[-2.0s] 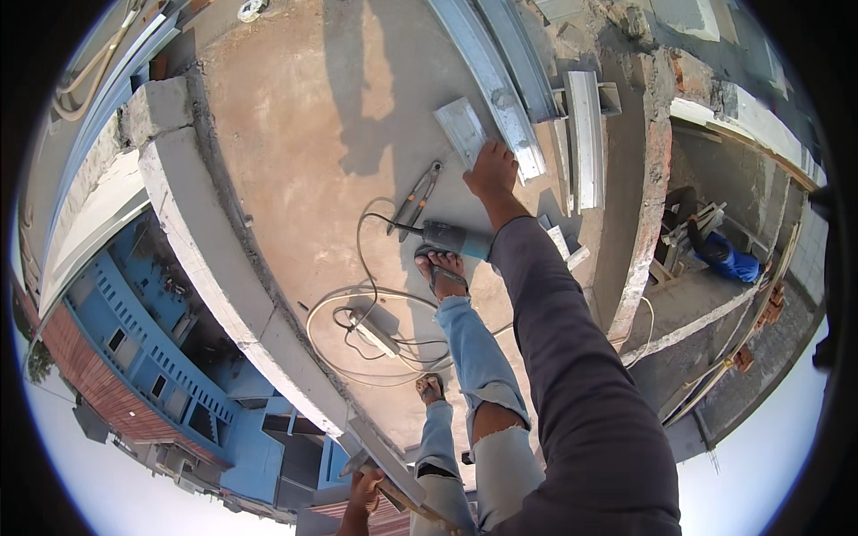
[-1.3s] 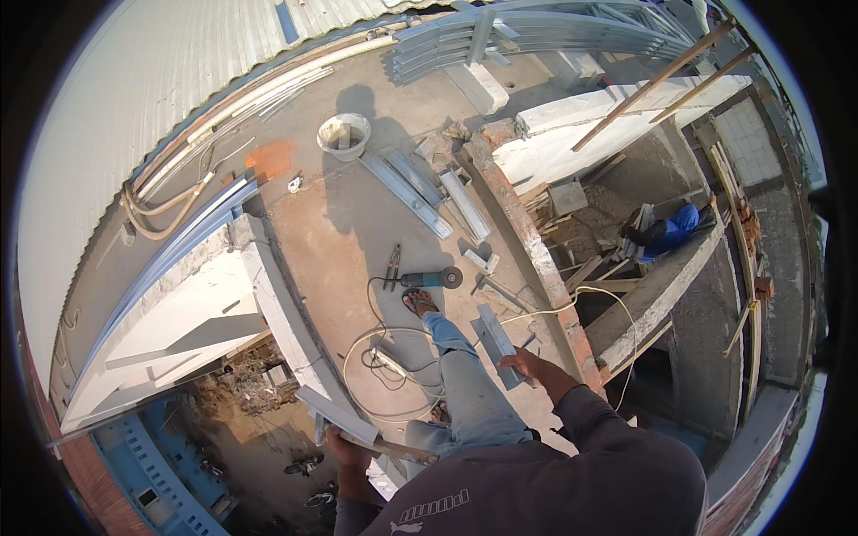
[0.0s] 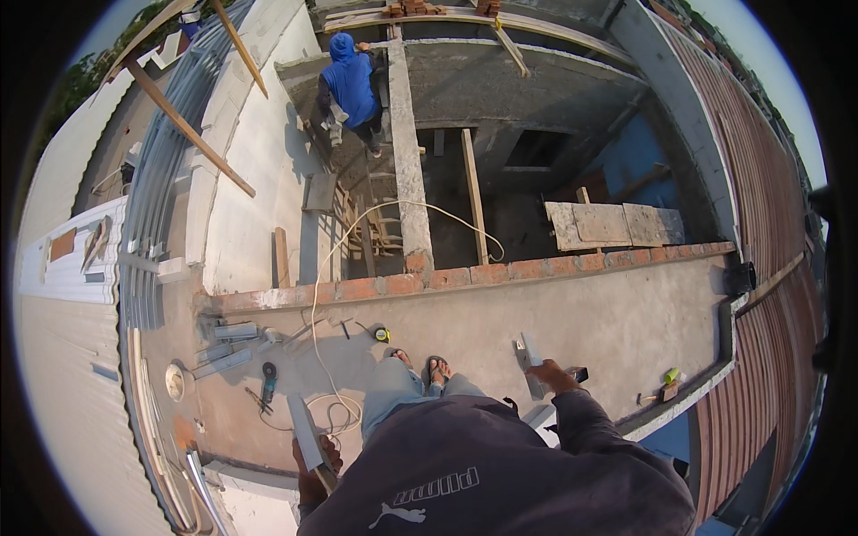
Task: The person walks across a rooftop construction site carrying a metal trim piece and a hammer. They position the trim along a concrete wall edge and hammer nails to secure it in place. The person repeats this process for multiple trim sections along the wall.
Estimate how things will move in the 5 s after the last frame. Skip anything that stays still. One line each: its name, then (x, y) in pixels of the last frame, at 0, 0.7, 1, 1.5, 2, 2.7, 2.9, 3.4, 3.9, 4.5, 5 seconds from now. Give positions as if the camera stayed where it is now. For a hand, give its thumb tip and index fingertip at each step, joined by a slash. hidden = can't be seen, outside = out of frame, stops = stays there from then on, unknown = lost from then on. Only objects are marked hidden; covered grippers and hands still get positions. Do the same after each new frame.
short metal channel trim piece: (531, 359) (513, 308) (507, 296) (495, 172) (493, 167) (478, 126) (476, 112) (472, 116) (472, 43) outside outside
short metal channel trim piece: (304, 431) (303, 297) (308, 266) (323, 159) (339, 119) (351, 77) (347, 69) (341, 26) outside outside outside
hammer with wooden handle: (323, 468) (305, 350) (309, 307) (313, 200) (324, 127) (337, 82) (334, 74) (330, 30) outside outside outside
left hand: (295, 429)/(321, 440) (292, 298)/(309, 318) (298, 269)/(314, 282) (311, 155)/(323, 164) (329, 120)/(338, 125) (343, 77)/(350, 82) (338, 69)/(346, 73) (335, 20)/(340, 32) outside/(340, 0) outside outside
right hand: (524, 373)/(535, 372) (518, 325)/(519, 329) (511, 314)/(511, 319) (502, 178)/(505, 182) (497, 178)/(499, 182) (482, 126)/(485, 136) (477, 111)/(482, 120) (472, 116)/(478, 124) (473, 44)/(472, 48) outside outside

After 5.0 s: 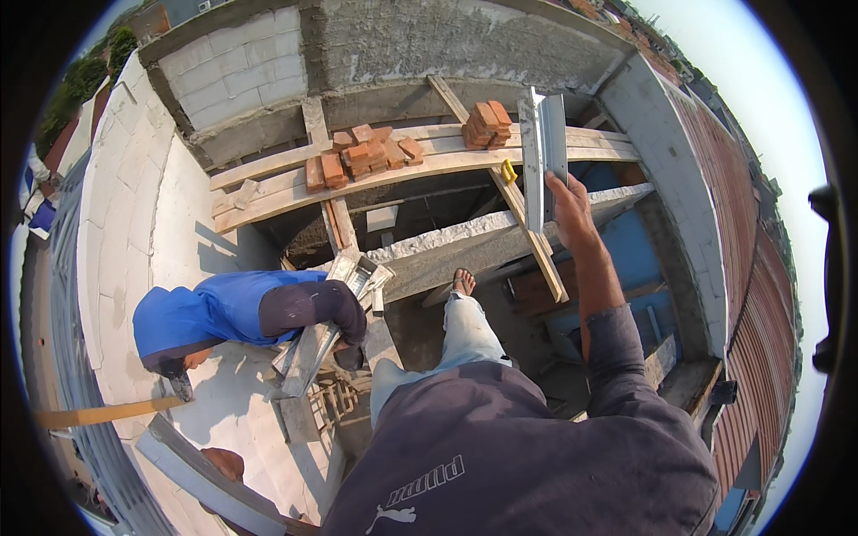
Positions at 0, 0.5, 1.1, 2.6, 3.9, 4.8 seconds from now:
short metal channel trim piece: (543, 158) (571, 84) (572, 133) (595, 134) (637, 156) (672, 128)
short metal channel trim piece: (208, 480) (285, 214) (374, 91) (543, 20) (633, 69) (644, 75)
hammer with wooden handle: (275, 520) (342, 279) hidden (536, 13) (625, 65) (642, 75)
left hand: (210, 488)/(229, 468) (272, 218)/(289, 226) (365, 90)/(372, 100) (541, 14)/(541, 24) (632, 66)/(628, 72) (644, 73)/(641, 77)
right hand: (547, 174)/(537, 175) (573, 96)/(565, 96) (574, 137)/(570, 143) (600, 136)/(598, 143) (633, 152)/(634, 157) (673, 129)/(671, 131)

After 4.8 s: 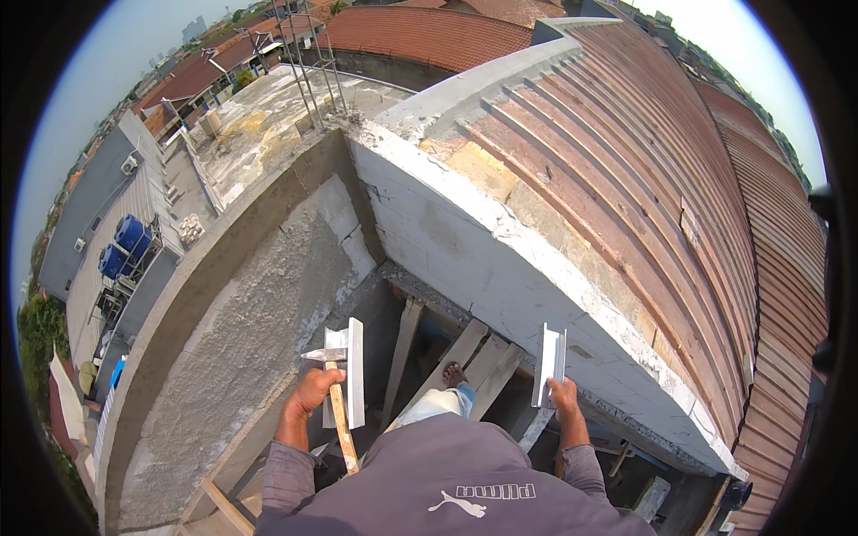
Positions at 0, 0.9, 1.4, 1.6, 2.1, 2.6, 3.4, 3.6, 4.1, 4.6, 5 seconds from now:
short metal channel trim piece: (550, 364) (508, 266) (507, 257) (506, 266) (493, 238) (398, 277) (401, 362) (391, 340) (320, 213) (301, 186) (303, 200)
short metal channel trim piece: (346, 373) (485, 156) (471, 172) (463, 181) (472, 170) (472, 170) (472, 170) (472, 170) (472, 170) (472, 170) hidden
hammer with wooden handle: (337, 399) (504, 177) (494, 188) (487, 200) (492, 182) (492, 182) (487, 184) (483, 168) (462, 204) (475, 196) (455, 177)
left hand: (339, 372)/(346, 381) (491, 151)/(476, 175) (476, 167)/(471, 183) (480, 182)/(469, 195) (465, 185)/(455, 206) (390, 280)/(390, 296) (403, 367)/(410, 381) (388, 341)/(389, 361) (314, 214)/(310, 230) (298, 191)/(293, 205) (300, 200)/(294, 209)
right hand: (550, 380)/(547, 382) (528, 265)/(531, 260) (511, 264)/(513, 261) (513, 265)/(514, 262) (509, 237)/(513, 243) (456, 229)/(454, 223) (495, 197)/(502, 198) (486, 184)/(496, 186) (460, 198)/(468, 191) (464, 190)/(470, 186) (460, 184)/(466, 180)

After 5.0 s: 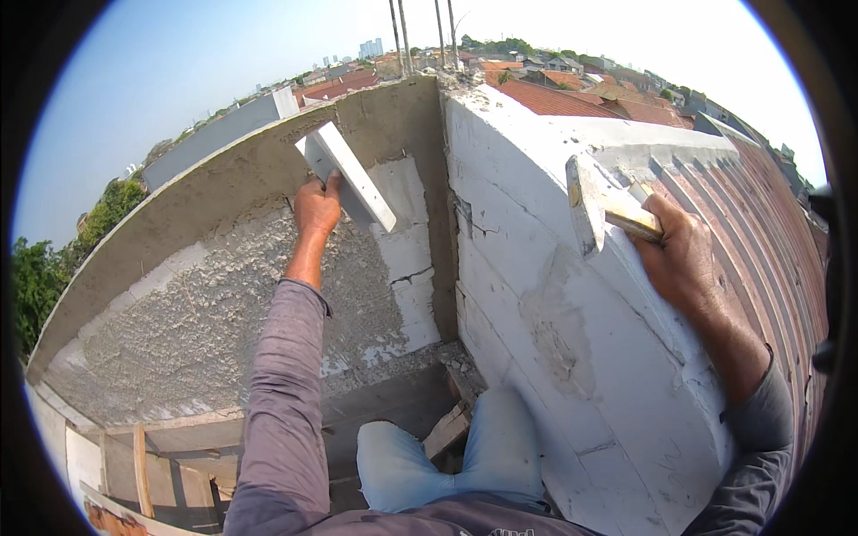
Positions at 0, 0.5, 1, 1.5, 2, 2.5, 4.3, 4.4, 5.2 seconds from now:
short metal channel trim piece: (346, 178) (356, 238) (286, 287) (281, 288) (350, 172) (351, 159) (343, 143) stops
hammer with wooden handle: (623, 217) (622, 194) (619, 198) (617, 198) (615, 203) (575, 89) (383, 137) (383, 137) (393, 142)
left hand: (338, 173)/(329, 189) (345, 224)/(356, 234) (302, 263)/(311, 284) (298, 264)/(303, 282) (335, 166)/(326, 175) (337, 156)/(328, 163) (346, 154)/(325, 170) (346, 154)/(325, 170) (353, 159)/(327, 177)
right hand: (635, 228)/(649, 224) (624, 220)/(656, 223) (634, 225)/(653, 228) (635, 227)/(651, 226) (638, 234)/(655, 238) (606, 130)/(623, 135) (353, 156)/(375, 158) stops

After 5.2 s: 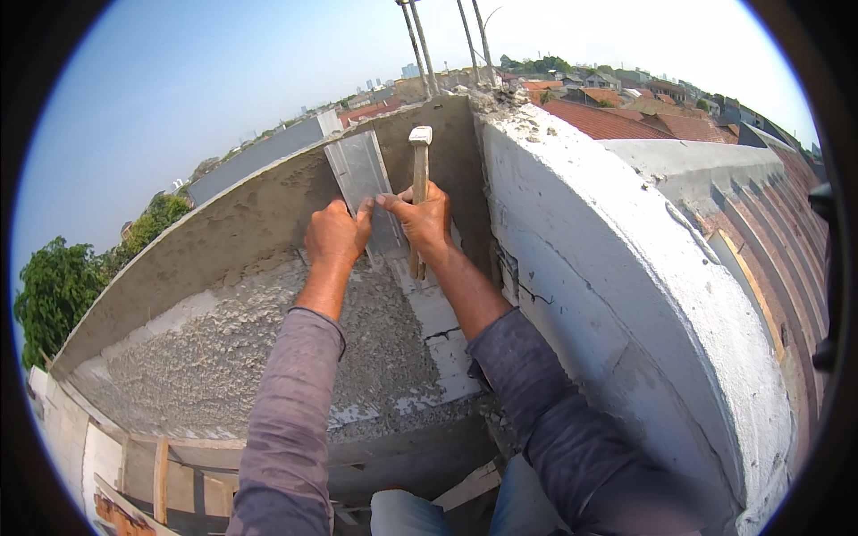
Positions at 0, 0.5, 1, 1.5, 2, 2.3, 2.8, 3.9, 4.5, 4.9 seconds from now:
short metal channel trim piece: (365, 188) (365, 190) (337, 157) (369, 184) (368, 187) (364, 198) (358, 174) (369, 195) (371, 187) (369, 183)
single steel nail: hidden hidden hidden hidden hidden (649, 126) (417, 218) (353, 182) (348, 177) (356, 169)
left hand: (374, 201)/(345, 223) (375, 206)/(346, 223) (447, 132)/(446, 148) (634, 165)/(627, 152) (636, 172)/(630, 159) (660, 144)/(646, 135) (398, 187)/(399, 182) (339, 173)/(332, 171) (357, 171)/(349, 168) (364, 168)/(356, 162)

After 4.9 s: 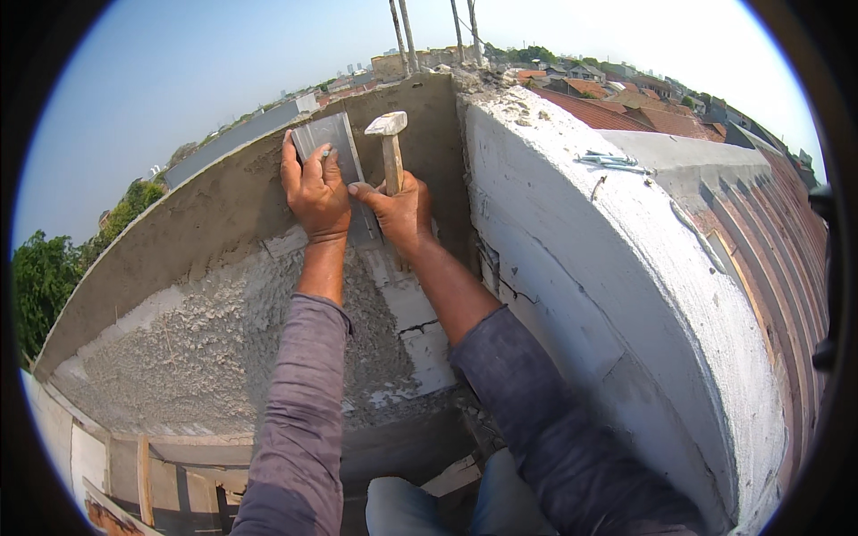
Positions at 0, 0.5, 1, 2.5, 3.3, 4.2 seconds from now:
hammer with wooden handle: (391, 163) (406, 170) (387, 214) (385, 194) (402, 143) (397, 146)
single steel nail: (326, 153) (334, 151) (333, 150) (342, 146) (341, 149) (330, 150)
right hand: (350, 190)/(377, 192) (385, 195)/(402, 189) (378, 242)/(393, 219) (378, 222)/(395, 218) (365, 181)/(389, 174) (364, 175)/(381, 172)

